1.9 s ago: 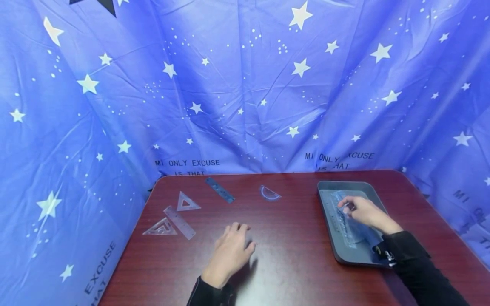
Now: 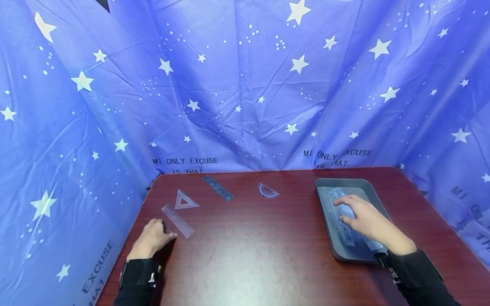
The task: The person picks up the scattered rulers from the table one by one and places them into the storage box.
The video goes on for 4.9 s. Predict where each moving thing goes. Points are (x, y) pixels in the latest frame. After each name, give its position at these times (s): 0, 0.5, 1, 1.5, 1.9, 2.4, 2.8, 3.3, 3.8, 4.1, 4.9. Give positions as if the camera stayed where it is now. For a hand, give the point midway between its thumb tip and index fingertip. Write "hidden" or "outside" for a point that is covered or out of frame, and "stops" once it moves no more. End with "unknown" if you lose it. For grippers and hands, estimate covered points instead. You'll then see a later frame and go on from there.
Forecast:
clear long set square: hidden hidden (183, 224) (216, 230) (242, 239) (269, 252) (271, 238) (272, 238) (291, 229) (314, 214) (346, 203)
translucent pinkish straight ruler: (178, 221) (178, 221) (178, 221) (178, 221) (178, 221) (178, 221) (178, 221) (178, 221) (178, 221) (178, 221) (169, 213)
left hand: (172, 231) (172, 233) (186, 223) (222, 224) (249, 233) (278, 248) (286, 254) (284, 252) (257, 238) (228, 225) (193, 224)
right hand: (341, 213) (328, 220) (310, 233) (292, 236) (282, 242) (273, 241) (279, 241) (281, 242) (304, 226) (328, 211) (354, 202)

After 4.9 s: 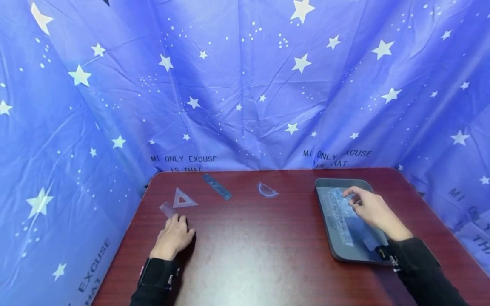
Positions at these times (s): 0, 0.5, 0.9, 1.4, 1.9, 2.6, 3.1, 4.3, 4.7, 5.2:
clear long set square: (346, 204) (342, 212) (342, 219) (342, 219) (346, 222) stops
translucent pinkish straight ruler: (168, 212) (169, 214) (170, 217) (177, 216) (189, 222) (214, 214) (242, 214) (283, 224) (284, 225) (288, 227)
left hand: (192, 223) (190, 229) (190, 228) (182, 230) (186, 233) (217, 221) (241, 223) (280, 232) stops
right hand: (354, 203) (351, 208) (353, 210) (354, 211) (350, 209) (320, 213) (298, 222) (280, 228) (281, 229) (287, 227)

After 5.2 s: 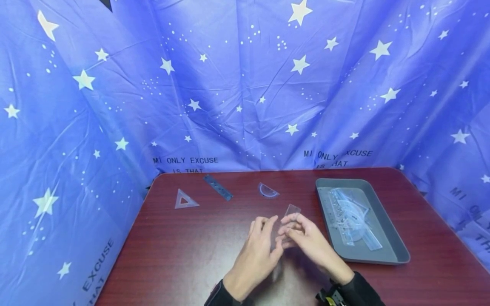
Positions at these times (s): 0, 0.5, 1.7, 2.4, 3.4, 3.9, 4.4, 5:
translucent pinkish straight ruler: (287, 226) (305, 223) (351, 196) (348, 209) (345, 211) hidden hidden hidden
left hand: (281, 229) (269, 229) (262, 229) (261, 230) (245, 224) (216, 212) (200, 198) (188, 195)
right hand: (286, 227) (305, 220) (349, 197) (353, 206) (349, 205) (332, 220) (319, 239) (321, 242)

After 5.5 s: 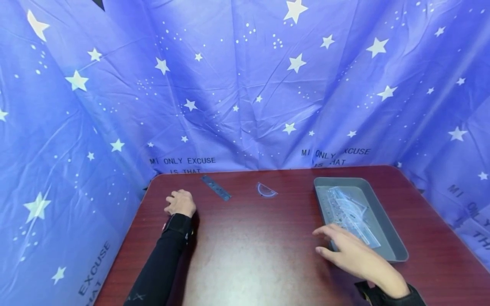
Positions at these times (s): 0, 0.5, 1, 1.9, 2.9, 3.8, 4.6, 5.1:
translucent isosceles set square: hidden (196, 200) (209, 207) (243, 210) (284, 227) (289, 226) (301, 232) (317, 226)
left hand: (184, 198) (195, 200) (212, 212) (248, 214) (287, 233) (291, 231) (285, 235) (274, 238)
right hand: (318, 244) (315, 246) (311, 247) (287, 240) (281, 233) (288, 231) (305, 225) (319, 217)

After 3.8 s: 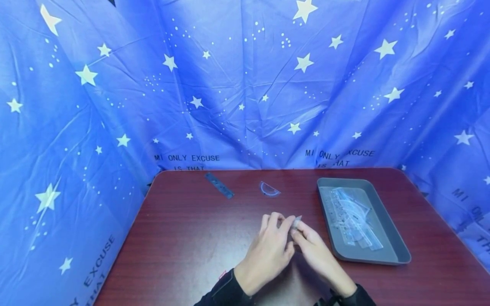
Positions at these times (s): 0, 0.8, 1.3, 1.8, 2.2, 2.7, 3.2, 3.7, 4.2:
translucent isosceles set square: (296, 224) (307, 231) (323, 225) (340, 206) (353, 196) (352, 196) (348, 205) (349, 209) (351, 210)
left hand: (295, 230) (289, 233) (277, 236) (273, 237) (272, 237) (272, 238) (271, 238) (268, 236) (256, 224)
right hand: (292, 229) (308, 224) (323, 217) (341, 202) (351, 195) (356, 197) (356, 206) (359, 206) (360, 207)

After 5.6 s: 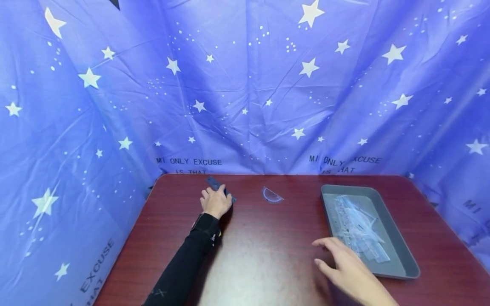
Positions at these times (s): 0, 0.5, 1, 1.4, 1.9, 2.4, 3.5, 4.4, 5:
blue stencil ruler: (217, 185) (211, 181) (219, 182) (221, 187) (231, 189) (253, 187) (303, 228) (317, 241) (360, 212)
left hand: (230, 189) (221, 184) (220, 192) (222, 197) (234, 196) (253, 195) (299, 238) (305, 243) (274, 239)
right hand: (318, 255) (317, 256) (320, 258) (318, 258) (314, 255) (311, 249) (310, 234) (324, 228) (362, 204)

